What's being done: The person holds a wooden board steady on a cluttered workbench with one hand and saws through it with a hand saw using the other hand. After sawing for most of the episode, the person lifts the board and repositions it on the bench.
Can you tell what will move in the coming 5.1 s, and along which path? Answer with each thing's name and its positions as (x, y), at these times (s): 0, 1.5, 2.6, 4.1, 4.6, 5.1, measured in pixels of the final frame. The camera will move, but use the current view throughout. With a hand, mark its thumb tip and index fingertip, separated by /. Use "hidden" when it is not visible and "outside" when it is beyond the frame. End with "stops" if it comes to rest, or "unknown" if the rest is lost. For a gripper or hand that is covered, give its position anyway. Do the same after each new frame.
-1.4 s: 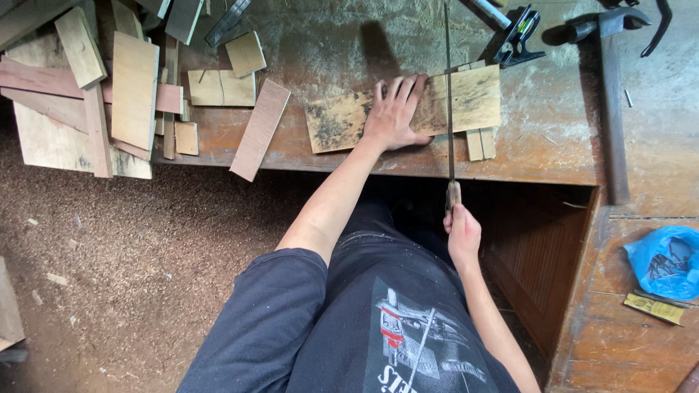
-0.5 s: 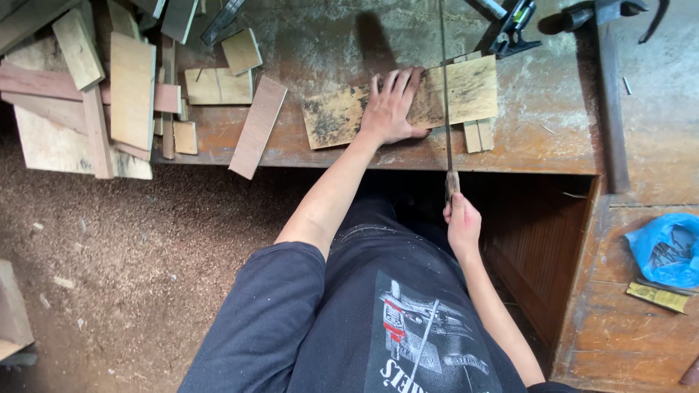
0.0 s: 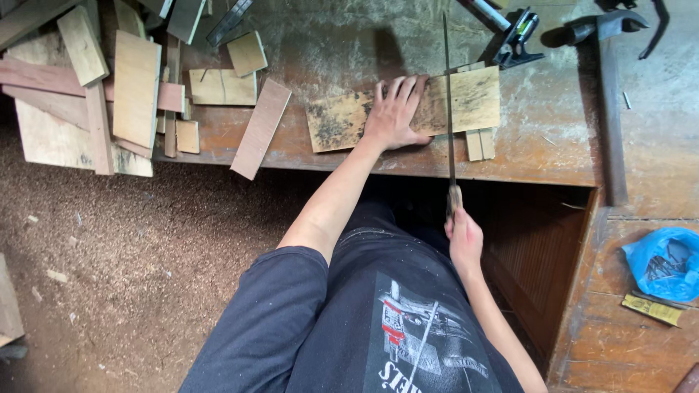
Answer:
hand saw with wooden handle: (450, 131) (451, 155) (449, 134) (448, 108) (452, 129) (451, 112)
right hand: (460, 210)/(448, 227) (462, 229)/(449, 246) (462, 210)/(446, 217) (464, 189)/(453, 217) (464, 210)/(451, 234) (465, 195)/(453, 221)

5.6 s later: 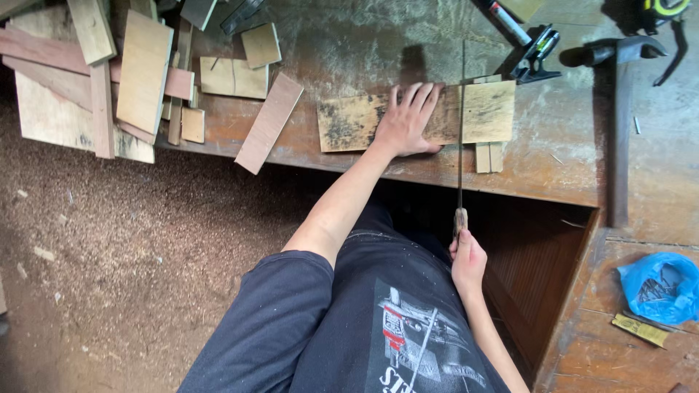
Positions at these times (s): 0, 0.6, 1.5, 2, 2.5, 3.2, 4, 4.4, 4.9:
hand saw with wooden handle: (461, 151) (460, 167) (459, 147) (462, 154) (463, 164) (463, 129) (461, 165) (459, 156) (462, 147)
right hand: (465, 233)/(452, 250) (463, 242)/(450, 252) (464, 229)/(450, 243) (465, 236)/(452, 253) (467, 241)/(451, 257) (465, 210)/(451, 226) (466, 242)/(451, 261) (464, 234)/(450, 255) (467, 223)/(452, 248)

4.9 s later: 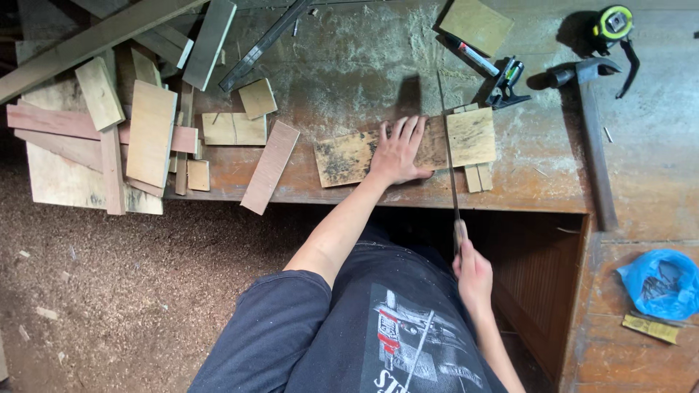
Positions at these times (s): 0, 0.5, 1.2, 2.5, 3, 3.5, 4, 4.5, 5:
hand saw with wooden handle: (451, 169) (452, 178) (449, 139) (453, 164) (450, 154) (463, 172) (473, 199) (475, 197) (510, 203)
left hand: (430, 176)/(420, 117) (429, 178)/(419, 117) (432, 178)/(421, 116) (433, 179)/(425, 120) (441, 163)/(422, 104) (442, 141)/(437, 113) (430, 157)/(432, 154) (439, 147)/(430, 145) (436, 146)/(434, 147)
right hand: (467, 241)/(456, 266) (469, 249)/(459, 277) (467, 211)/(457, 240) (468, 233)/(456, 256) (463, 225)/(456, 246) (483, 249)/(474, 271) (506, 281)/(495, 310) (511, 275)/(501, 303) (541, 297)/(528, 322)

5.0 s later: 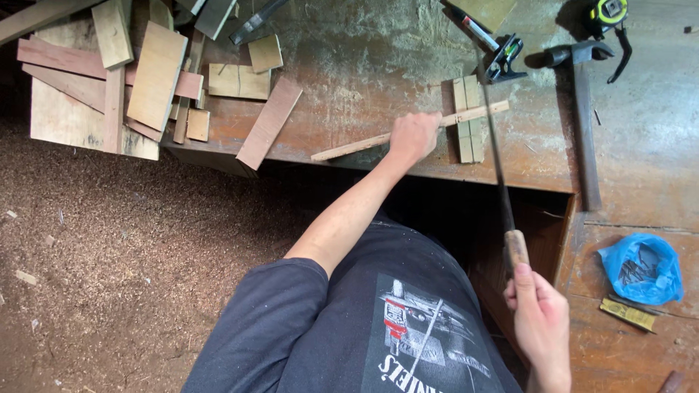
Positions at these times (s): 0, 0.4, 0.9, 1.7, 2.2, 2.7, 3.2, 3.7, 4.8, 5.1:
hand saw with wooden handle: (500, 175) (486, 165) (459, 158) (449, 152) (450, 147) (451, 152) (453, 151) (495, 133) (472, 171) (453, 159)
wooden board with dark stains: (411, 131) (413, 154) (408, 136) (405, 135) (406, 137) (408, 142) (408, 144) (418, 139) (417, 152) (409, 140)
left hand: (435, 126)/(432, 127) (435, 167)/(439, 132) (444, 165)/(438, 115) (438, 166)/(426, 104) (438, 168)/(428, 105) (441, 172)/(429, 111) (444, 170)/(428, 113) (444, 141)/(448, 122) (446, 177)/(448, 127) (436, 173)/(433, 118)
right hand: (523, 267)/(508, 293) (495, 248)/(480, 270) (470, 234)/(459, 253) (459, 222)/(449, 243) (459, 214)/(448, 236) (462, 218)/(452, 241) (462, 219)/(450, 238) (486, 226)/(468, 243) (475, 242)/(461, 262) (461, 225)/(448, 245)

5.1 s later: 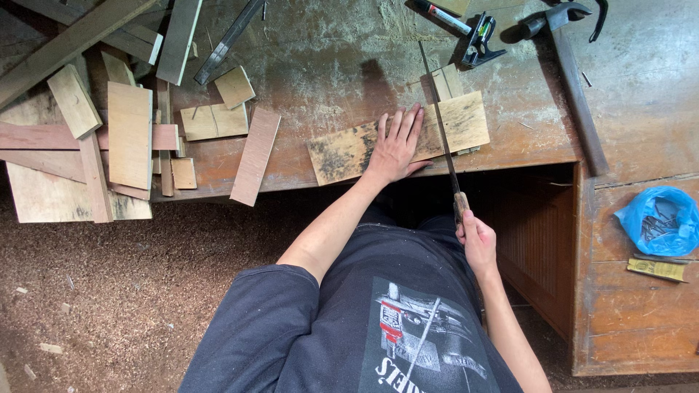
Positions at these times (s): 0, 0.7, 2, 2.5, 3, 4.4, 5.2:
hand saw with wooden handle: (446, 147) (447, 147) (443, 132) (442, 133) (442, 147) (446, 168) (439, 129)
left hand: (432, 165)/(418, 111) (432, 163)/(420, 101) (430, 163)/(417, 100) (428, 158)/(415, 96) stops
right hand: (468, 212)/(460, 234) (470, 215)/(462, 240) (463, 204)/(456, 226) (464, 202)/(460, 229) (461, 217)/(455, 241) (467, 232)/(461, 256) (459, 199)/(454, 223)

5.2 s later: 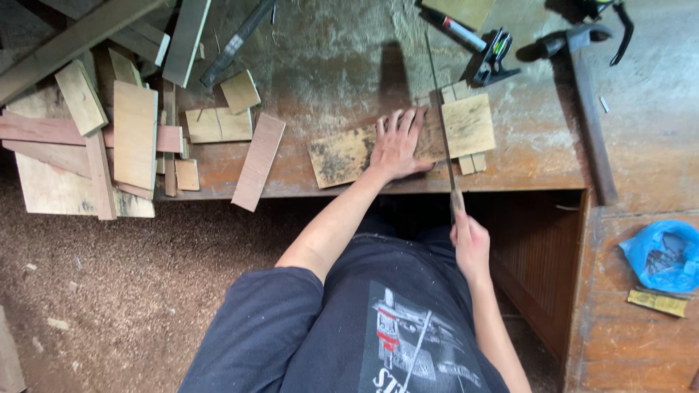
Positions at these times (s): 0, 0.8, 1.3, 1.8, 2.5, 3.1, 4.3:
hand saw with wooden handle: (447, 142) (451, 169) (453, 173) (453, 171) (450, 153) (449, 156) (446, 139)
right hand: (461, 214)/(455, 238) (465, 241)/(458, 262) (472, 240)/(465, 264) (473, 239)/(466, 262) (473, 224)/(466, 248) (470, 223)/(462, 247) (469, 210)/(462, 234)

